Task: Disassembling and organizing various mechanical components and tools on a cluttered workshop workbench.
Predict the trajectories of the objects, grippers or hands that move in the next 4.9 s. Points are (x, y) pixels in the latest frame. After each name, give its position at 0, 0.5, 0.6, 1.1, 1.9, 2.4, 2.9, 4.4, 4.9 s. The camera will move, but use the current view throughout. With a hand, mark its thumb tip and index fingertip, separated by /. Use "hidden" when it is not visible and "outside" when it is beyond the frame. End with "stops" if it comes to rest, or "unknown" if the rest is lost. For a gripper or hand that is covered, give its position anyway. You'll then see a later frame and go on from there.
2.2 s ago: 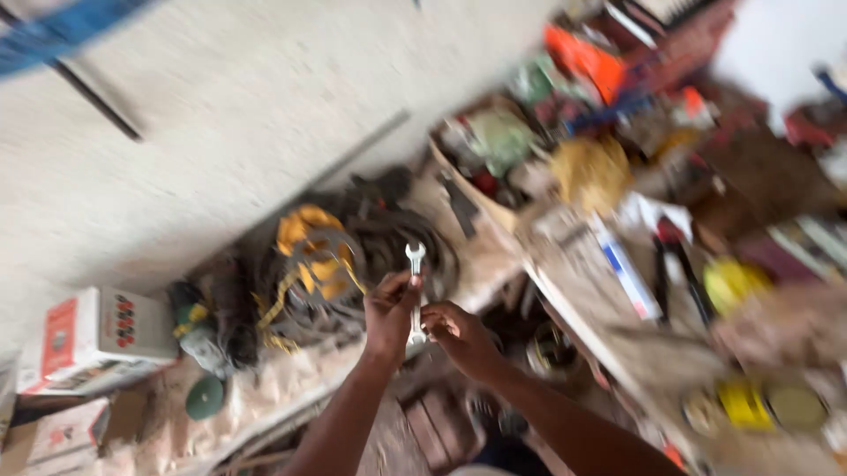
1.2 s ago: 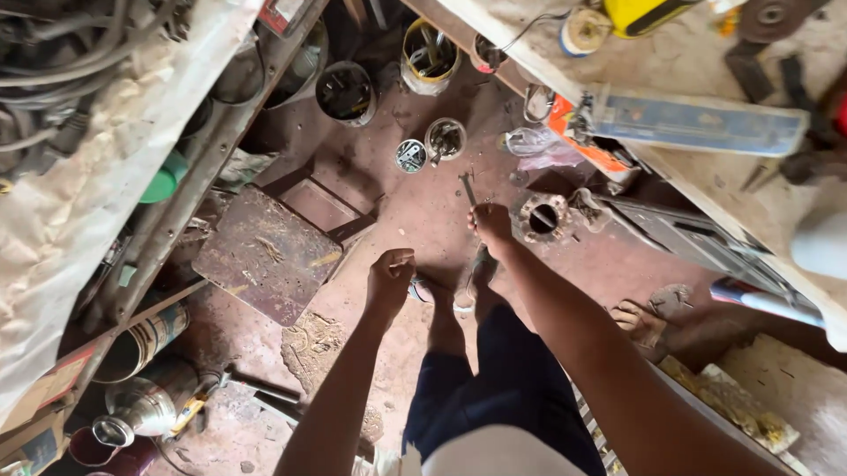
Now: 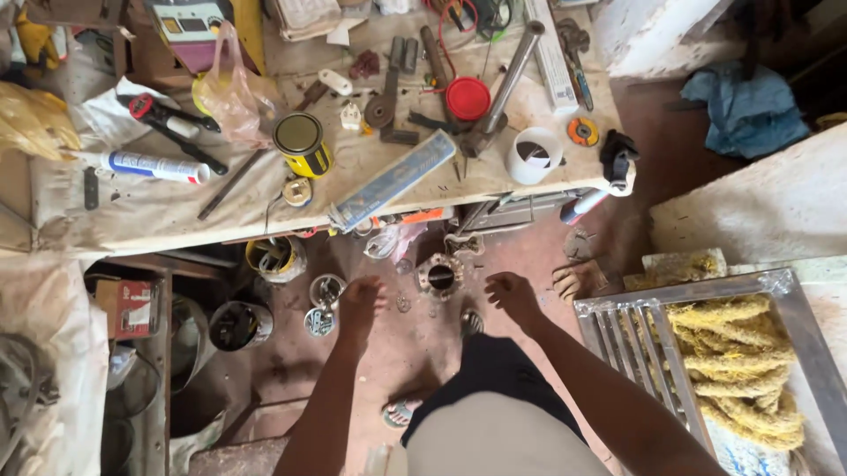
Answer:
sledgehammer with metal pipe handle: (503, 95) (503, 95) (503, 95) (501, 124) (545, 92) (544, 100) (543, 96) (561, 103) (539, 91)
flat black notched metal tool: (430, 122) (430, 122) (430, 122) (430, 122) (430, 122) (430, 122) (430, 122) (445, 116) (433, 151)
left hand: (377, 287)/(379, 279) (434, 223)/(434, 221) (427, 215)/(427, 213) (430, 165)/(431, 163) (477, 139)/(476, 140) (476, 139)/(474, 137) (464, 116)/(473, 128) (454, 118)/(456, 129) (446, 165)/(450, 172)
right hand: (491, 284)/(487, 281) (491, 187)/(491, 183) (495, 144)/(507, 129) (497, 73)/(507, 85) (559, 27)/(568, 35) (552, 38)/(561, 47) (551, 35)/(557, 45) (578, 64)/(567, 78) (518, 79)/(515, 87)

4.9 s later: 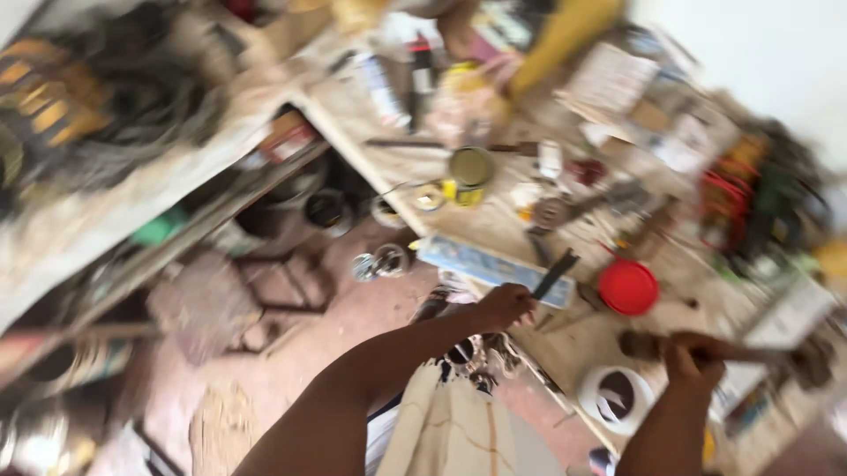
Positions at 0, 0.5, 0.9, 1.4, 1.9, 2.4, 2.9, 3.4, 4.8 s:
sledgehammer with metal pipe handle: (701, 349) (583, 346) (480, 343) (312, 310) (225, 166) (169, 52) (179, 32) (151, 4) (270, 25)
flat black notched metal tool: (552, 276) (442, 269) (323, 274) (184, 267) (146, 163) (130, 105) (145, 87) (156, 81) (398, 180)
left hand: (535, 305)/(532, 311) (422, 311)/(425, 321) (297, 314)/(306, 317) (151, 303)/(165, 308) (115, 186)/(135, 196) (112, 109)/(128, 119) (124, 88)/(141, 100) (133, 79)/(150, 90) (246, 175)/(254, 178)

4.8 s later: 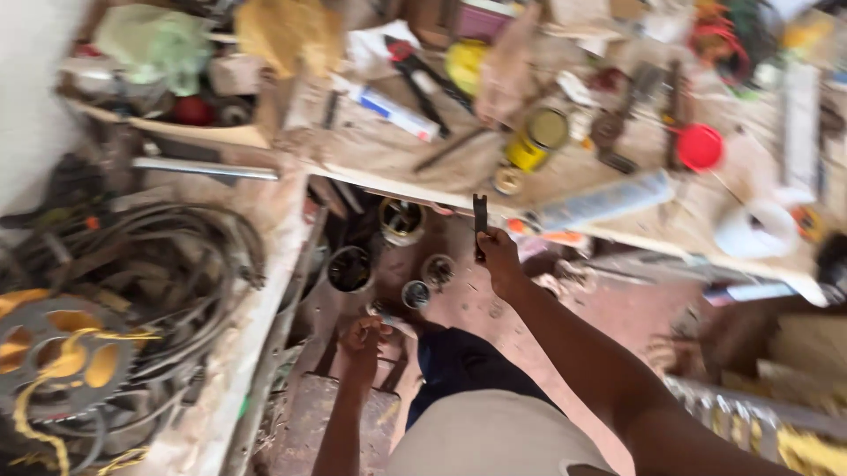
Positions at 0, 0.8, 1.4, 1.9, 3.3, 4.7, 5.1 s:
flat black notched metal tool: (480, 225) (714, 263) (799, 144) outside stops
round red lid: (699, 147) (699, 147) (699, 147) (699, 147) (726, 153) (735, 147) (759, 149)
stained white paper sheet: (754, 165) (754, 165) (754, 165) (754, 165) (807, 152) (835, 140) (835, 140)
thin welding rod: hidden hidden (746, 119) (746, 119) (746, 119) (746, 119) (766, 119)
left hand: (378, 324)/(383, 321) (579, 285)/(579, 283) (640, 254)/(638, 250) (627, 236)/(623, 238) (752, 175)/(764, 136) (731, 157)/(716, 145) (734, 152)/(720, 154)
right hand: (479, 234)/(479, 234) (706, 278)/(708, 266) (806, 157)/(799, 157) (777, 170)/(787, 159) (784, 166)/(810, 137) (781, 125)/(788, 117) (756, 131)/(752, 132)

